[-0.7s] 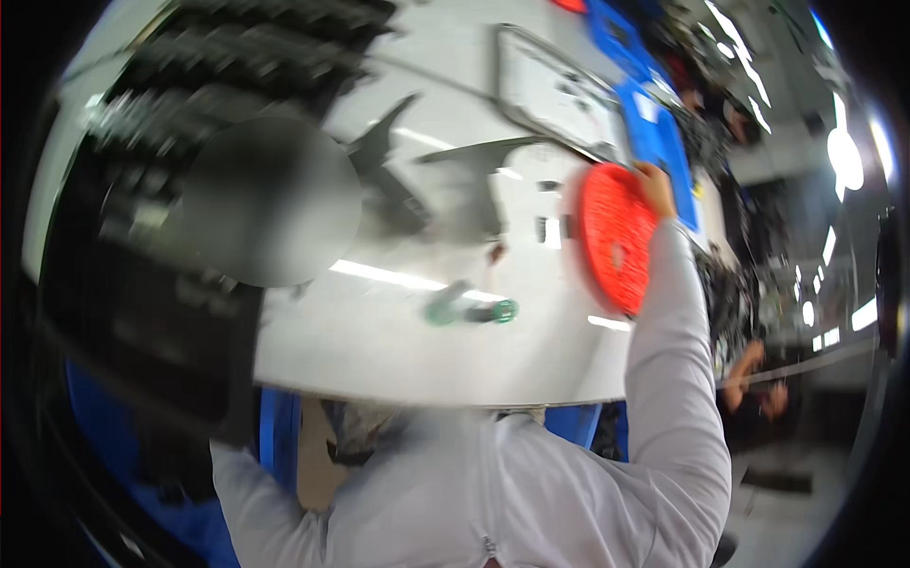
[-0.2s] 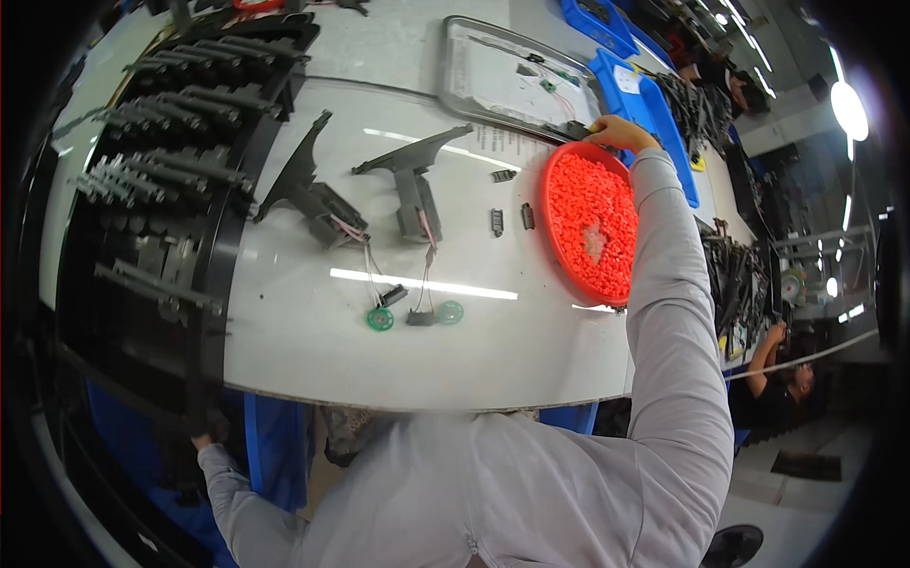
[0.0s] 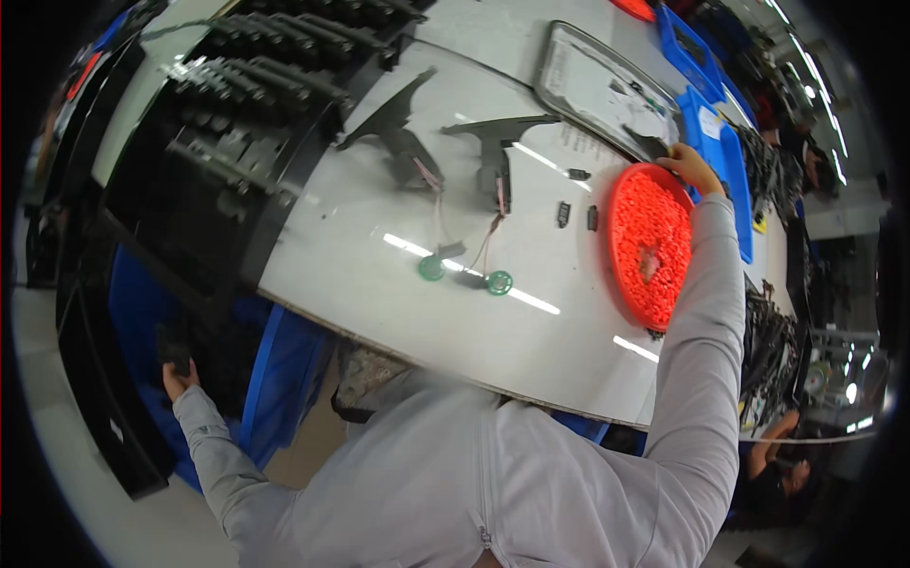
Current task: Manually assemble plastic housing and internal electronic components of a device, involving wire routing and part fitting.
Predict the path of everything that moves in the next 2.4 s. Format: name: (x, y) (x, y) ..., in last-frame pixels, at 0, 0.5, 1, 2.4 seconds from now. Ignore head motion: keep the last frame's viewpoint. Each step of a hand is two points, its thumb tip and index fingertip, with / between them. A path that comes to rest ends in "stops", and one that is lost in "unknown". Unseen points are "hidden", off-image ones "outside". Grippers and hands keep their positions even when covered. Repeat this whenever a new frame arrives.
black plastic housing with round hole: (173, 349) (308, 333) (480, 270) (512, 272)
tapered black plastic part with wires and green speaker: (648, 145) (756, 142) (703, 242) (577, 281)
left hand: (168, 360)/(169, 351) (275, 350)/(321, 268) (431, 243)/(503, 237) (543, 301)/(523, 211)
right hand: (657, 158)/(667, 159) (763, 145)/(761, 138) (726, 287)/(715, 269) (624, 313)/(609, 311)

